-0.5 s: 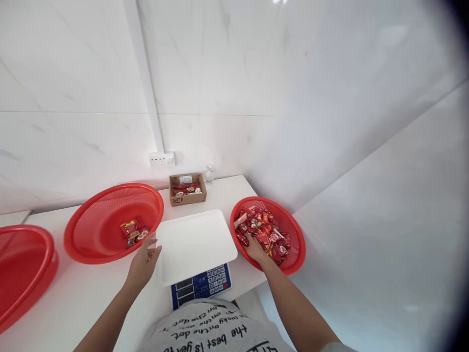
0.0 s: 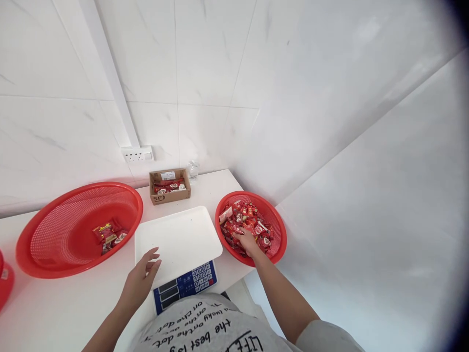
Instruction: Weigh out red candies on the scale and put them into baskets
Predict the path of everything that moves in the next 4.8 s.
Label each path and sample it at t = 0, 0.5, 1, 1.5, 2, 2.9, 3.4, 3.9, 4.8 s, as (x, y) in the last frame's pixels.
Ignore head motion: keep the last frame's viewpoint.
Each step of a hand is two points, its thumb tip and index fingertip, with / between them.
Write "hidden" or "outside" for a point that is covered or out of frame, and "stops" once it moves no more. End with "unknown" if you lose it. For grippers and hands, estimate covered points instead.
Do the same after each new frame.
red polka-dot candy: hidden (225, 228) (175, 242) (176, 242) (177, 243) (167, 242) stops
orange-red flat candy: hidden (219, 235) (167, 253) (162, 254) (159, 258) hidden hidden hidden hidden
small red-gold candy: hidden (212, 223) (186, 233) (186, 233) (190, 250) (180, 249) (180, 249) (180, 249) (178, 244)
red candy with white logo: hidden hidden hidden hidden hidden hidden (263, 234) (261, 232) (193, 241)
left hand: (159, 260)/(159, 250) (167, 265)/(169, 258) (166, 270)/(167, 254) (189, 256)/(188, 237) (174, 267)/(189, 260) (179, 273)/(182, 261) (171, 279)/(175, 267) (164, 277)/(170, 266) (179, 263)/(181, 246)
right hand: (233, 232)/(233, 229) (216, 233)/(215, 227) (225, 225)/(223, 219) unknown

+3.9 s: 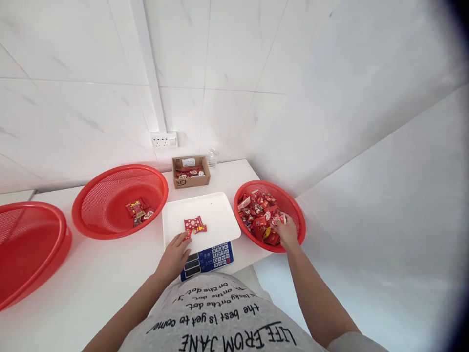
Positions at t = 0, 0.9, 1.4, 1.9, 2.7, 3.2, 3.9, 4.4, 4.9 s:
red plastic basket: (120, 201) (120, 201) (120, 201) (120, 201) (120, 201) (102, 198) outside stops
red plastic basket: (29, 251) (29, 251) (29, 251) (29, 251) (29, 251) (29, 251) outside (89, 271) (97, 230)
small red-gold candy: (200, 229) (199, 224) (163, 218) (126, 212) stops
red candy with white logo: (279, 220) (213, 223) stops
yellow wrapped candy: (267, 233) (267, 233) (267, 226) (275, 228) (199, 232) stops
left hand: (188, 249)/(193, 241) (201, 239)/(202, 225) (210, 232)/(217, 222) (196, 243)/(198, 231) (189, 248)/(188, 233) (126, 229)/(139, 220) (95, 280)/(83, 263) (149, 266)/(150, 243) (146, 237)/(148, 220)
right hand: (275, 218)/(279, 212) (242, 215)/(242, 207) (261, 228)/(264, 220) (275, 224)/(278, 212) (236, 221)/(234, 210) (253, 230)/(253, 224) stops

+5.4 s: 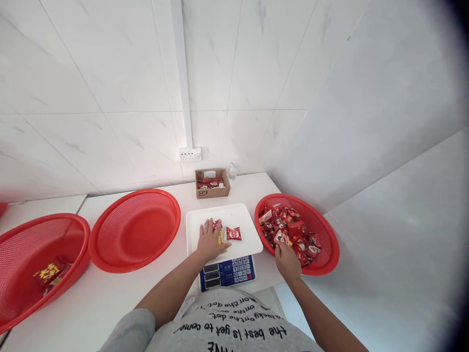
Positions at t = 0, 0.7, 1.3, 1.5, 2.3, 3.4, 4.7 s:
red polka-dot candy: (216, 225) (168, 223) (129, 222) stops
red candy with white logo: (234, 234) (234, 234) (234, 234) (232, 233) (130, 244) stops
yellow wrapped candy: (221, 237) (186, 215) (159, 232) stops
left hand: (229, 243)/(219, 221) (199, 218)/(196, 212) (208, 235)/(217, 223) (233, 243)/(242, 239) (172, 247)/(168, 238) (232, 245)/(229, 237) (238, 247)/(238, 240)
right hand: (278, 246)/(274, 241) (278, 246)/(273, 242) (278, 246)/(273, 242) (278, 247)/(273, 242) (270, 241)/(267, 241) (313, 230)/(308, 224) (309, 217)/(307, 218)

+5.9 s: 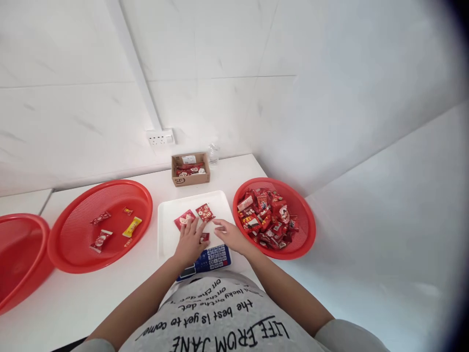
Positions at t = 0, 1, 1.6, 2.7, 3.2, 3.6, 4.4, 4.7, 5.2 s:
pink-red candy packet: (184, 219) (187, 215) (187, 215) (180, 210) hidden hidden hidden hidden hidden
red and yellow candy packet: hidden (276, 223) (229, 214) (200, 211) (201, 212) (202, 210) (192, 211) stops
left hand: (206, 240)/(205, 223) (206, 230)/(205, 216) (203, 237)/(202, 223) (211, 225)/(205, 209) (198, 234)/(190, 218) (213, 232)/(213, 216) (210, 226)/(208, 211) (212, 230)/(209, 218) (212, 230)/(211, 216)
right hand: (215, 231)/(211, 221) (275, 227)/(275, 219) (230, 218)/(227, 206) (256, 232)/(256, 224) stops

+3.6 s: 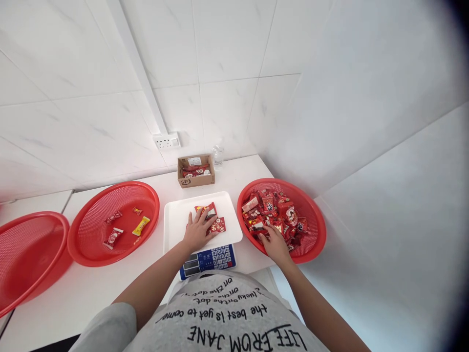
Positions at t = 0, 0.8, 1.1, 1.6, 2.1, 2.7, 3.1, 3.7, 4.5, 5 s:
red plastic basket: (29, 260) (29, 260) (29, 260) (29, 260) (29, 260) (29, 260) (29, 260) (29, 260) (29, 260) outside
red and yellow candy packet: (206, 210) (197, 211) stops
left hand: (217, 232)/(217, 217) (214, 226)/(212, 212) (216, 230)/(214, 218) (215, 230)/(215, 216) (210, 228)/(214, 217) (208, 228)/(212, 216) (211, 223)/(212, 212) (211, 224)/(215, 220) (188, 220)/(187, 209) (71, 250)/(55, 258)

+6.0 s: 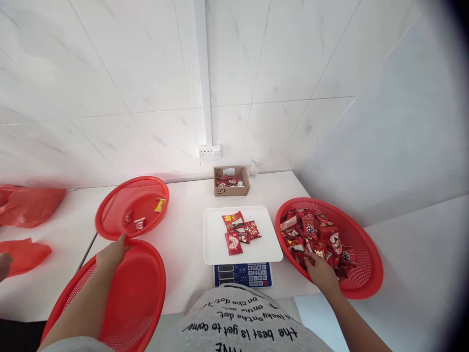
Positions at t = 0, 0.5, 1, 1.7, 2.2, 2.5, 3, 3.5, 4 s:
red plastic basket: (110, 301) (119, 294) (155, 246) (169, 222) (166, 225) stops
red plastic basket: (133, 207) (85, 256) stops
pink-red candy packet: (233, 242) (233, 242) (233, 242) (233, 242) (235, 244) (218, 233) (190, 216) (186, 229) (186, 229)
small dark red candy: (243, 237) (243, 237) (243, 237) (243, 237) (243, 237) (243, 237) (243, 237) (239, 241) (234, 252)
left hand: (128, 245)/(124, 237) (176, 249)/(161, 233) (182, 269)/(189, 240) (181, 256)/(191, 235) (235, 254)/(238, 237) (241, 242)/(245, 230) (199, 224)/(203, 216) (235, 246)/(242, 241) (233, 255)/(233, 251)
right hand: (306, 258)/(302, 254) (306, 257)/(302, 254) (306, 257)/(301, 254) (307, 257)/(302, 253) (307, 257)/(303, 252) (307, 256)/(303, 252) (308, 257)/(303, 252) (254, 239)/(251, 227) (252, 243)/(248, 228)

